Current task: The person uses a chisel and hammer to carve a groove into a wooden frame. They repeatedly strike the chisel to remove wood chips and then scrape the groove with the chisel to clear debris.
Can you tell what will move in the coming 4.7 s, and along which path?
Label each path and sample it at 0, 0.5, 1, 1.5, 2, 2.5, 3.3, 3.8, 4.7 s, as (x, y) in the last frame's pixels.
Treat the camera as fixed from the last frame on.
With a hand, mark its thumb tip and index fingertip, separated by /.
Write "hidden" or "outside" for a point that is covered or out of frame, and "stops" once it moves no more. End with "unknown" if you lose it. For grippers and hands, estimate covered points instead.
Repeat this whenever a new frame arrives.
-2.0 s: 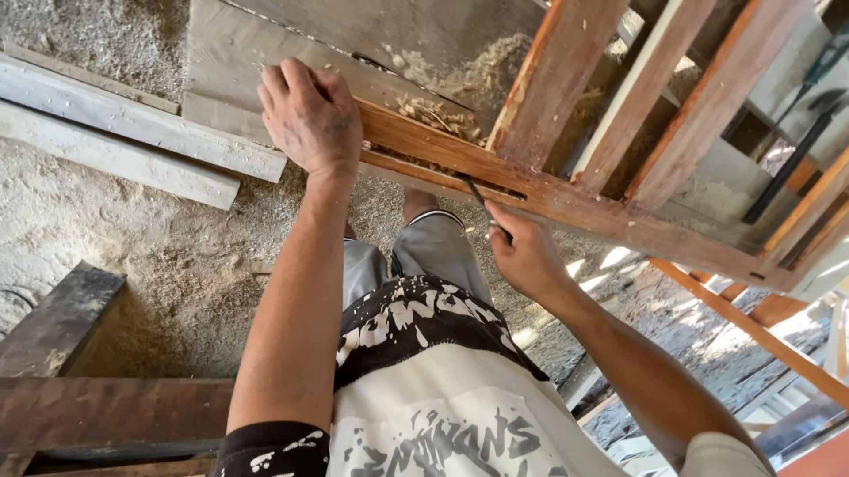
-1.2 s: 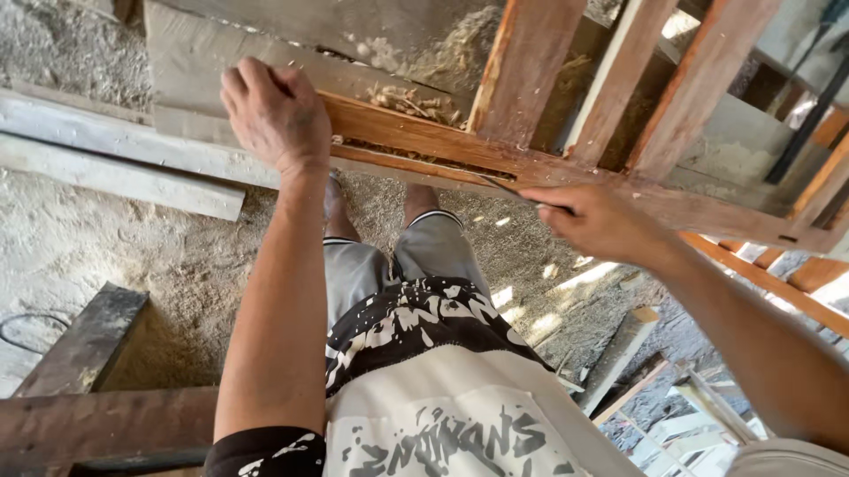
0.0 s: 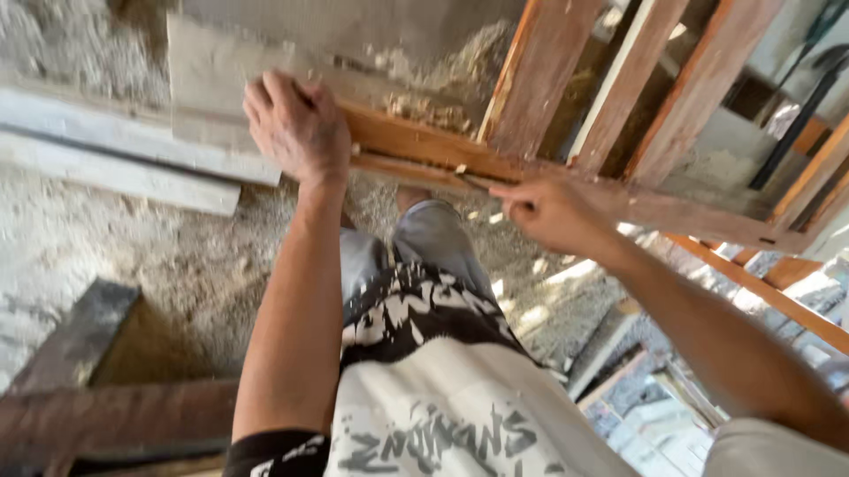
chisel with dark handle: (488, 191) (467, 185) (479, 174) (470, 185) (463, 193) (507, 202) (468, 194) (457, 186) (470, 183)
left hand: (304, 92)/(295, 99) (309, 87)/(298, 93) (303, 85)/(293, 95) (304, 87)/(295, 94) (298, 89)/(290, 94) (301, 85)/(290, 90) (297, 84)/(283, 90) (295, 87)/(279, 91) (293, 77)/(282, 84)
right hand: (508, 218)/(487, 205) (482, 211)/(466, 193) (503, 200)/(487, 197) (488, 223)/(476, 198) (482, 213)/(469, 189) (537, 238)/(513, 209) (487, 224)/(484, 197) (494, 222)/(479, 189) (498, 208)/(482, 181)

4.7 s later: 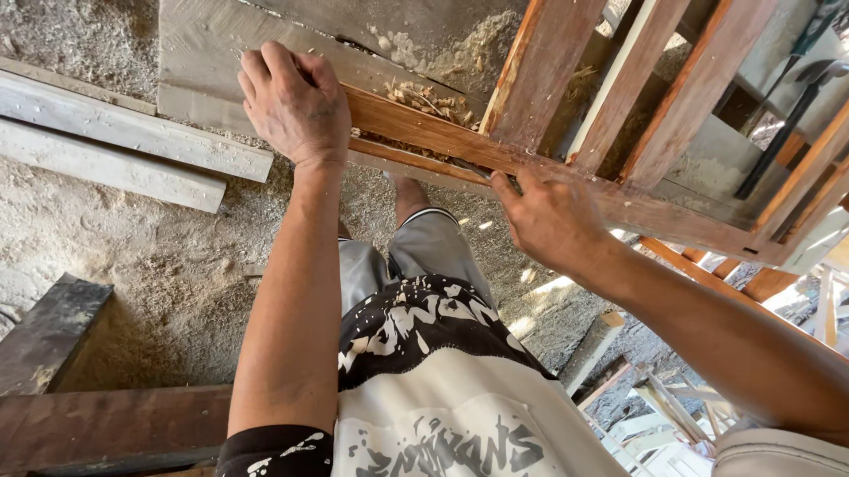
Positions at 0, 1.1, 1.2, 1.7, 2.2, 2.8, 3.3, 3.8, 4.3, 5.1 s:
chisel with dark handle: (483, 174) (480, 178) (484, 160) (491, 183) (476, 174) (511, 178) (517, 181) (531, 184) (542, 193) (522, 177)
left hand: (301, 55)/(288, 62) (303, 59)/(291, 67) (305, 59)/(292, 67) (298, 58)/(285, 66) (299, 58)/(288, 68) (295, 58)/(285, 65) (300, 61)/(290, 68) (298, 60)/(290, 66) (298, 61)/(287, 64) (305, 72)/(296, 69)
right hand: (512, 200)/(495, 172) (516, 176)/(513, 175) (519, 185)/(508, 169) (525, 208)/(508, 181) (510, 194)/(502, 167) (533, 200)/(531, 184) (534, 207)/(520, 185) (536, 207)/(523, 185) (558, 212)/(548, 191) (553, 205)/(531, 178)

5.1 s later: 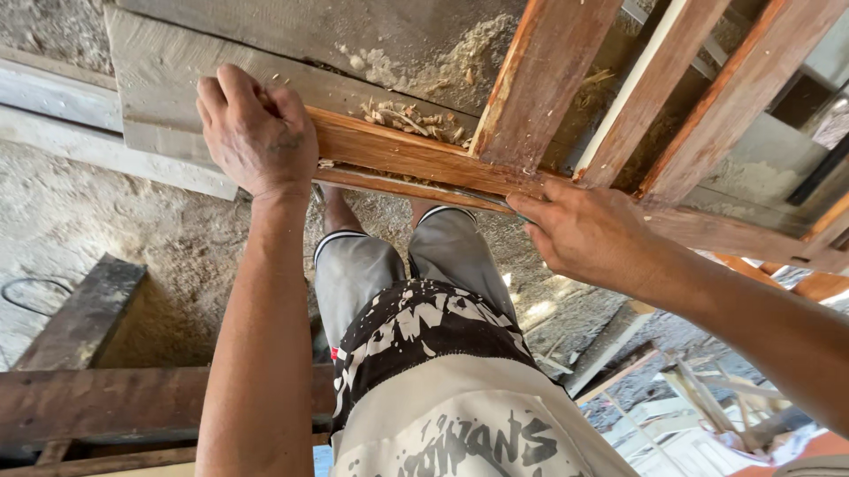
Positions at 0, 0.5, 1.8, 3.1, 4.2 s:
chisel with dark handle: (501, 200) (483, 204) (458, 217) (465, 205) (482, 195)
left hand: (264, 95)/(253, 93) (277, 95)/(255, 88) (294, 88)/(262, 79) (295, 94)/(269, 87) (294, 95)/(270, 88)
right hand: (533, 232)/(513, 200) (507, 227)/(491, 204) (473, 236)/(470, 207) (480, 221)/(482, 211) (510, 208)/(515, 202)

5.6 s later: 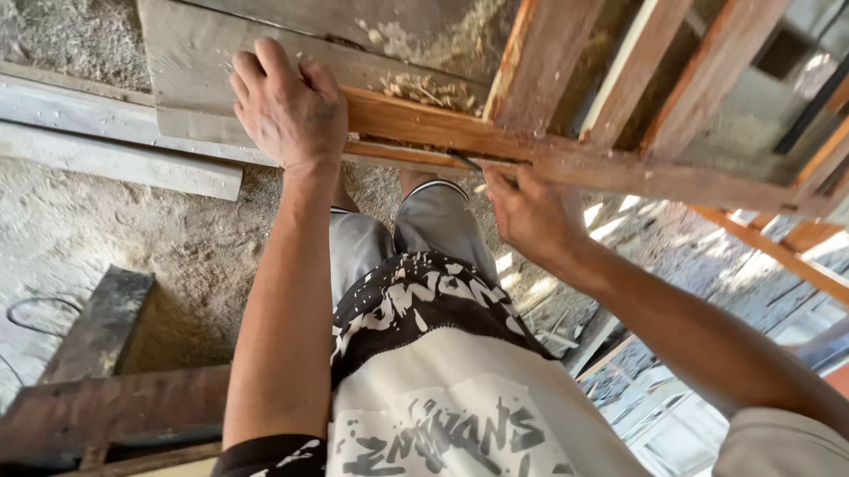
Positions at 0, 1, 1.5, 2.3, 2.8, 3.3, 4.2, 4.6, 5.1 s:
chisel with dark handle: (476, 167) (453, 179) (470, 176) (486, 179) (494, 179) (492, 179) (451, 162) (516, 193) (471, 176)
left hand: (309, 83)/(281, 75) (306, 73)/(280, 65) (304, 77)/(280, 68) (305, 67)/(282, 58) (298, 73)/(278, 63) (300, 73)/(281, 58) (296, 67)/(273, 55) (302, 65)/(277, 53) (294, 63)/(263, 47)
right hand: (488, 207)/(484, 182) (479, 210)/(468, 187) (495, 215)/(481, 190) (504, 199)/(491, 177) (512, 203)/(498, 177) (502, 199)/(491, 174) (479, 195)/(469, 171) (545, 219)/(533, 191) (487, 210)/(480, 180)

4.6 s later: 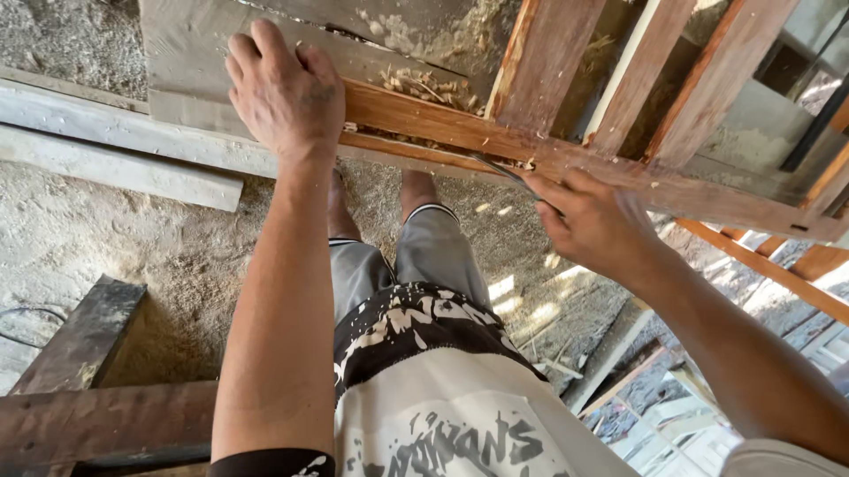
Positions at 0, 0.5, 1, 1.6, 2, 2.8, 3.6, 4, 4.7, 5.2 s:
chisel with dark handle: (515, 178) (469, 160) (451, 161) (470, 160) (473, 142) (532, 175) (477, 166) (488, 164) (484, 156) (471, 155)
left hand: (297, 46)/(272, 34) (289, 44)/(258, 27) (293, 58)/(269, 52) (287, 47)/(267, 43) (301, 47)/(279, 36) (295, 48)/(283, 53) (315, 54)/(294, 48) (311, 61)/(294, 52) (317, 51)/(293, 45) (308, 51)/(288, 43)
right hand: (544, 204)/(532, 176) (486, 194)/(478, 164) (486, 162)/(490, 183) (485, 195)/(481, 161) (479, 165)/(472, 145) (546, 190)/(530, 170) (488, 190)/(483, 161) (496, 195)/(490, 169) (506, 183)/(496, 167) (493, 188)/(486, 163)

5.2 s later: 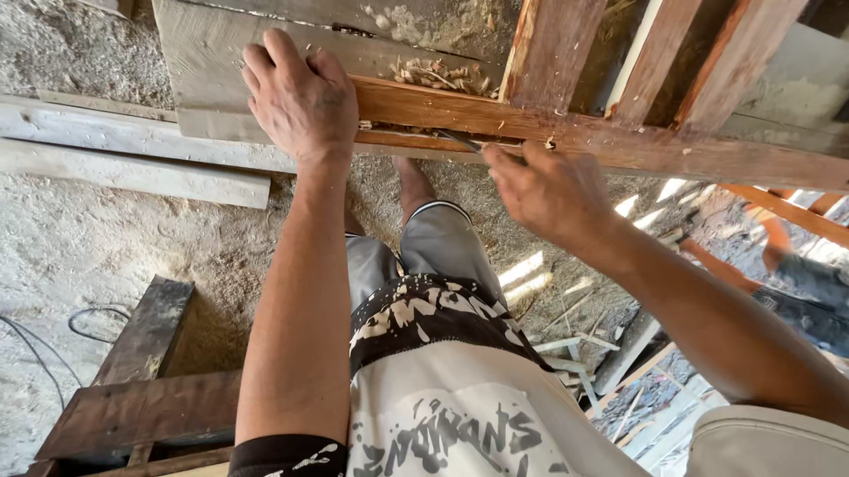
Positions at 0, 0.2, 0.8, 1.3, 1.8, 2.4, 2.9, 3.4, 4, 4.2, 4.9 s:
chisel with dark handle: (478, 148) (553, 167) (532, 165) (509, 163) (490, 136) (537, 132) (572, 136) (519, 153) (482, 167) (487, 136) (520, 174)
left hand: (309, 61)/(289, 55) (306, 59)/(286, 53) (296, 60)/(276, 49) (296, 57)/(274, 47) (303, 25)/(274, 20) (326, 18)/(270, 8) unknown
right hand: (502, 181)/(494, 156) (552, 186)/(541, 164) (549, 176)/(537, 164) (532, 178)/(528, 168) (519, 162)/(512, 142) (550, 146)/(545, 130) (569, 153)/(562, 142) (535, 169)/(526, 142) (494, 175)/(486, 149) (510, 174)/(493, 153) (541, 198)/(530, 164)

